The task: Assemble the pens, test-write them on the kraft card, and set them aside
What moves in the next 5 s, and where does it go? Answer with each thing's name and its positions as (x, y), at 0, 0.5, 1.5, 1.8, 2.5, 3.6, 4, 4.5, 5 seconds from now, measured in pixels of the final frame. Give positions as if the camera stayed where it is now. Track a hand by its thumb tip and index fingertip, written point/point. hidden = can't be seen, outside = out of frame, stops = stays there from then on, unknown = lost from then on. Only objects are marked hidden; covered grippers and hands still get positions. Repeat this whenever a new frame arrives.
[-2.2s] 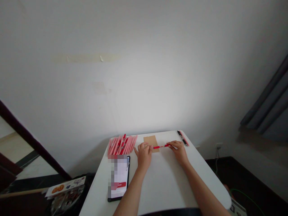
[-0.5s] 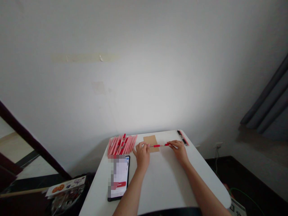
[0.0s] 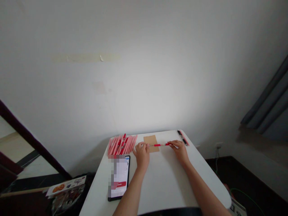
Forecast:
left hand: (147, 145)/(148, 146) (147, 147)/(147, 146) (151, 153)/(149, 153) (150, 153)/(149, 152) (152, 152)/(151, 150) (151, 150)/(152, 148) (149, 148)/(149, 147) (154, 154)/(154, 153) (154, 155)/(153, 154)

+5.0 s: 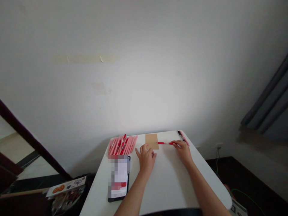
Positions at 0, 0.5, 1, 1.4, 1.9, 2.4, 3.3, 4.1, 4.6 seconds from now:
clear pen barrel with red clip: (169, 143) (169, 144) (169, 144) (169, 144) (168, 147) (169, 147) (172, 144) (176, 140) (175, 141)
red rubber pen grip: (161, 143) (161, 143) (161, 143) (161, 144) (160, 148) (161, 148) (164, 144) (168, 138) (166, 138)
thin red ink refill: (153, 142) (153, 142) (153, 142) (154, 144) (154, 150) (154, 148) (150, 145) (156, 148) (155, 151)
left hand: (154, 155)/(153, 154) (154, 155)/(153, 154) (154, 154)/(153, 154) (154, 153)/(153, 152) (154, 151)/(155, 148) (152, 150)/(153, 149) (144, 147)/(146, 146) (152, 151)/(153, 151) (154, 155)/(155, 153)
right hand: (173, 143)/(171, 143) (173, 143)/(171, 143) (173, 143)/(171, 143) (173, 143)/(171, 143) (172, 145)/(170, 146) (173, 145)/(171, 145) (177, 143)/(175, 143) (181, 141)/(179, 140) (180, 141)/(178, 140)

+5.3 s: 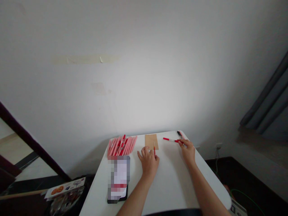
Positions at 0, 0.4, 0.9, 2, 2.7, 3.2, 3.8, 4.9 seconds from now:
clear pen barrel with red clip: (174, 141) (174, 141) (170, 144) (170, 145) (171, 143) (171, 143) (171, 143) (168, 148)
red rubber pen grip: (166, 139) (166, 139) (162, 144) (154, 147) (157, 153) stops
left hand: (154, 156)/(154, 155) (154, 156)/(154, 154) (155, 152)/(154, 148) (150, 151)/(151, 148) (157, 155)/(157, 154) (157, 155)/(156, 151) (157, 155)/(156, 152) (158, 153)/(158, 149)
right hand: (179, 141)/(178, 140) (179, 142)/(178, 141) (174, 143)/(173, 144) (174, 143)/(173, 144) (176, 143)/(174, 142) (176, 143)/(174, 142) (176, 143)/(174, 142) (171, 146)/(170, 147)

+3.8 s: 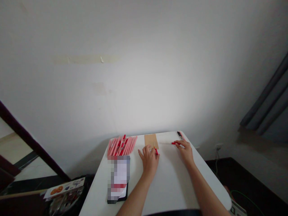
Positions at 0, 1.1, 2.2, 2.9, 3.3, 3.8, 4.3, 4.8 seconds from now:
clear pen barrel with red clip: (171, 143) (168, 148) stops
left hand: (157, 156)/(156, 152) (158, 153)/(158, 150) (152, 152)/(155, 151) (154, 150)/(155, 151) stops
right hand: (176, 143)/(174, 142) (171, 146)/(170, 148) (168, 147)/(166, 146) (169, 147)/(167, 146) stops

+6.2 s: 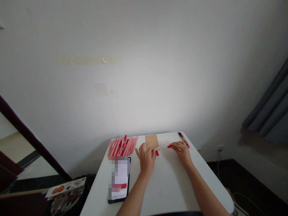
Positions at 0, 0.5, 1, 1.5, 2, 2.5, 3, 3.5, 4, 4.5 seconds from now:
left hand: (153, 150)/(153, 152) (156, 152)/(156, 152) (159, 154)/(158, 151) (160, 155)/(158, 149) (160, 154)/(158, 150) (161, 155)/(158, 153) (160, 155)/(157, 153) (158, 154)/(157, 150) (161, 153)/(162, 151) (162, 152)/(162, 151)

